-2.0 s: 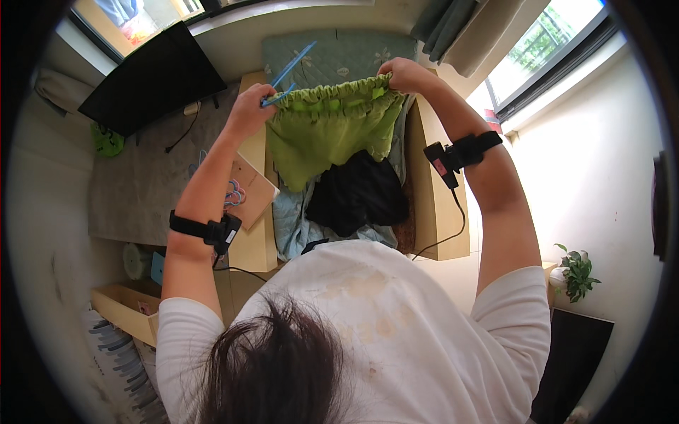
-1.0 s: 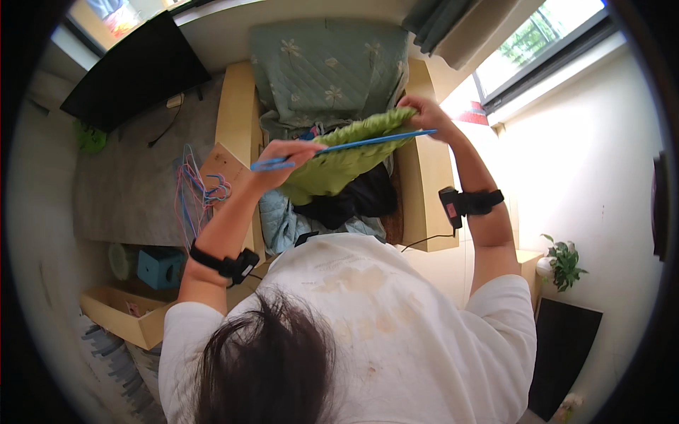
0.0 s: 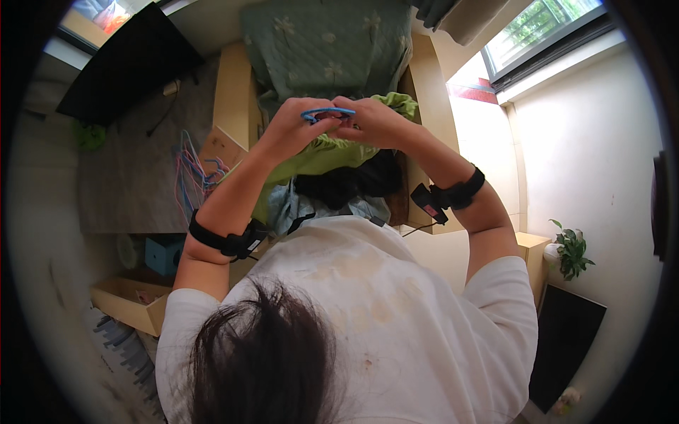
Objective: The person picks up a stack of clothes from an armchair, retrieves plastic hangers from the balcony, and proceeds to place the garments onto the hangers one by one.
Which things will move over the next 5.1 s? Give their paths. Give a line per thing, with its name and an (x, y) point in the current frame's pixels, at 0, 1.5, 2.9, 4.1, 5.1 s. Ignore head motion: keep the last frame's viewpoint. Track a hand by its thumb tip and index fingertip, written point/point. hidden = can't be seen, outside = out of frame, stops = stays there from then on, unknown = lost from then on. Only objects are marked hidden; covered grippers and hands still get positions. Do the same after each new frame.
green shorts: (337, 148) (339, 112) (292, 116) (315, 126) (339, 95)
blue hanger: (331, 119) (362, 70) (304, 75) (356, 69) (408, 45)
left hand: (333, 122)/(335, 114) (302, 91)/(300, 79) (249, 103)/(254, 82) (249, 111)/(239, 103) (252, 128)/(252, 118)
right hand: (336, 133)/(335, 112) (380, 70)/(381, 70) (396, 77)/(389, 63) (351, 64)/(367, 73) (418, 36)/(419, 49)

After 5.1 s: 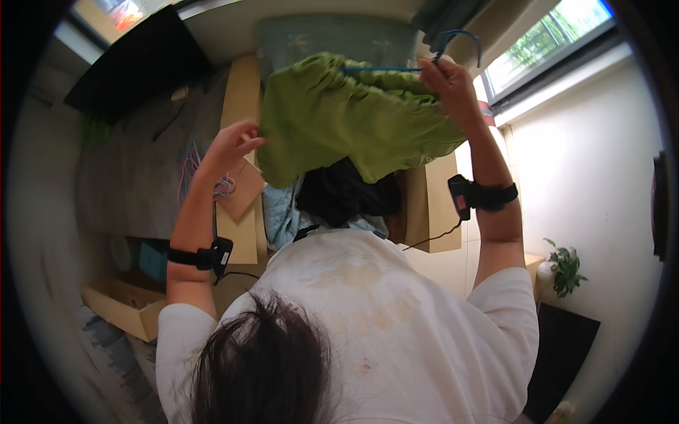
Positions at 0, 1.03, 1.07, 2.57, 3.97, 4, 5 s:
green shorts: (352, 119) (435, 187) (435, 186) (422, 180) stops
blue hanger: (416, 72) (448, 210) (447, 212) hidden hidden hidden hidden
pink hanger: hidden hidden hidden (184, 203) (159, 166) (170, 158) (285, 163)
left hand: (262, 143)/(261, 133) (258, 223)/(258, 223) (256, 225)/(256, 226) (198, 205)/(195, 199) (171, 201)/(171, 205) (178, 197)/(177, 200) (278, 173)/(278, 152)
right hand: (426, 64)/(426, 76) (454, 199)/(444, 203) (452, 202)/(443, 208) (359, 161)/(361, 158) (242, 140)/(237, 133) (238, 138)/(234, 133) (291, 160)/(288, 158)

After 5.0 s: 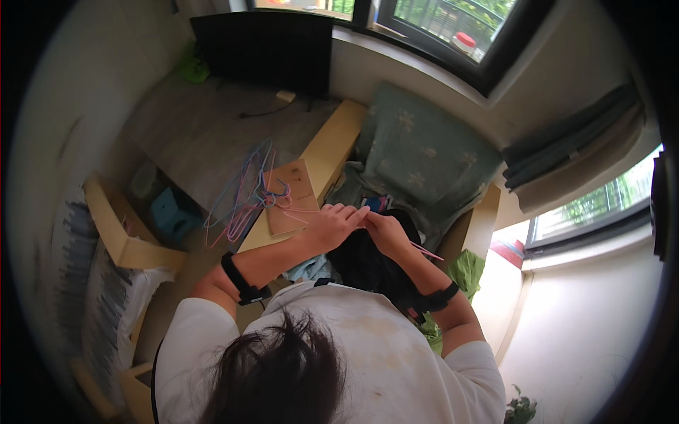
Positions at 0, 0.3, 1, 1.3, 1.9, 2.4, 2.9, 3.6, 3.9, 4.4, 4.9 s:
pink hanger: (361, 223) (344, 231) (354, 218) (342, 234) (335, 274) (335, 275) (342, 253) (341, 229) (349, 235) (353, 222) (346, 170)
left hand: (352, 228)/(363, 211) (340, 225)/(349, 221) (333, 253)/(336, 250) (329, 234)/(348, 226) (324, 266)/(331, 263) (324, 271)/(334, 269) (319, 244)/(332, 239) (285, 214)/(282, 212) (295, 207)/(290, 209) (303, 188)/(299, 185) (380, 232)/(390, 218)
right hand: (366, 223)/(364, 219) (368, 235)/(361, 225) (365, 251)/(355, 247) (372, 240)/(364, 235) (370, 270)/(361, 264) (377, 274)/(365, 271) (386, 245)/(381, 241) (404, 217)/(416, 218) (414, 214)/(425, 218) (412, 213)/(417, 218) (404, 201)/(408, 217)

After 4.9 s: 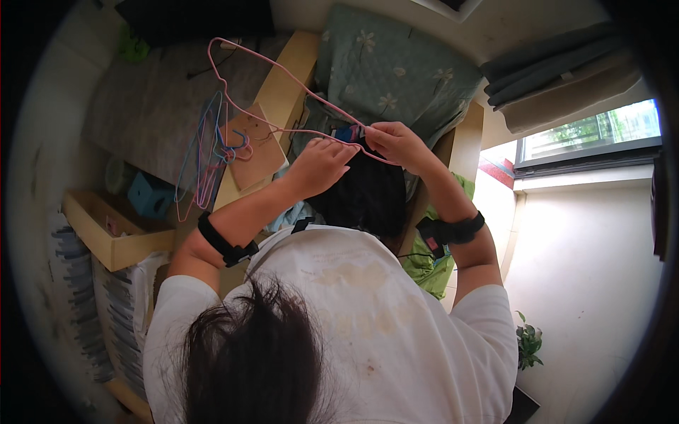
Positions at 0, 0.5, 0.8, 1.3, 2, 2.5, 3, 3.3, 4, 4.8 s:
pink hanger: (292, 106) (304, 105) (285, 112) (282, 84) (316, 194) (320, 218) (324, 208) (317, 211) (319, 188) (307, 182)
black garment: (365, 195) (365, 195) (365, 195) (365, 195) (365, 195) (365, 195) (365, 195) (365, 195) (365, 195) (336, 213)
left hand: (346, 168)/(354, 151) (359, 167)/(357, 159) (335, 165)/(336, 155) (238, 81)/(247, 72) (321, 183)/(316, 182) (340, 209)/(331, 214) (327, 209)/(321, 217) (315, 203)/(315, 213) (315, 180)/(325, 178) (299, 186)/(305, 185)
right hand: (366, 130)/(374, 148) (389, 127)/(392, 143) (371, 145)/(376, 160) (363, 176)/(362, 187) (352, 182)/(361, 179) (346, 217)/(356, 207) (354, 210)/(365, 204) (362, 206)/(373, 202) (385, 164)/(390, 152) (316, 231)/(317, 225)

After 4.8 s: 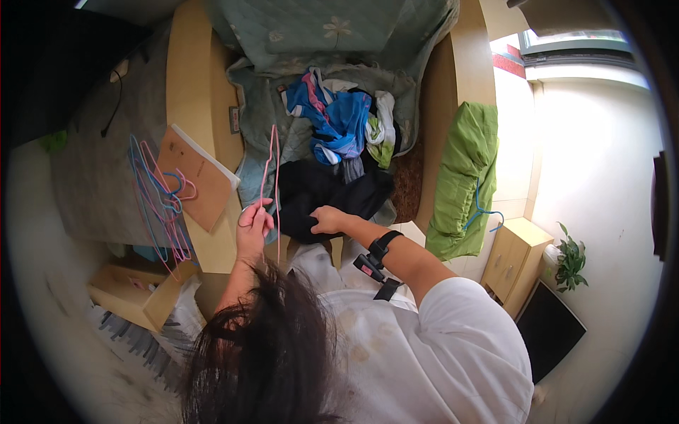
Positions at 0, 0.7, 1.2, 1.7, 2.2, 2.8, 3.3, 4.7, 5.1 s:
pink hanger: (271, 196) (278, 187) (304, 133) (270, 138) (87, 127) (36, 171) (123, 158) (151, 91) (147, 69)
white shirt with green print: (381, 129) (371, 132) (486, 214) (583, 198) (302, 247) (182, 80) (332, 187) (270, 280) (254, 231)
left hand: (262, 209)/(269, 201) (271, 194)/(278, 187) (342, 152)/(335, 108) (324, 142)/(301, 102) (84, 90)/(86, 69) unknown
right hand: (314, 227)/(313, 216) (370, 133)/(370, 127) (427, 120)/(388, 85) (504, 57)/(453, 14) (527, 23)/(511, 5) unknown

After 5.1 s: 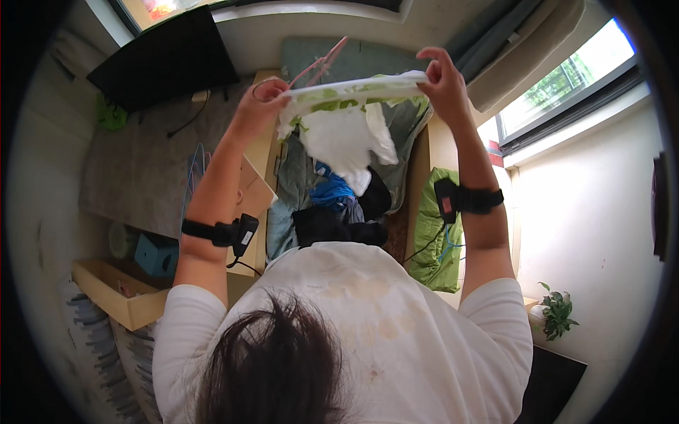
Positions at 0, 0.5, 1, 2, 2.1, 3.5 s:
pink hanger: (292, 90) (309, 119) (276, 82) (351, 85) (346, 80) (360, 149)
white shirt with green print: (345, 122) (339, 166) (361, 157) (350, 151) (347, 149) (366, 160)
left hand: (287, 104)/(285, 100) (311, 127)/(311, 124) (197, 71)/(231, 68) (304, 121)/(312, 118) (296, 112)/(307, 110) (327, 164)/(333, 162)
right hand: (412, 90)/(413, 79) (382, 127)/(397, 136) (362, 102)/(376, 109) (382, 113)/(391, 115) (377, 112)/(386, 115) (400, 108)/(405, 111)

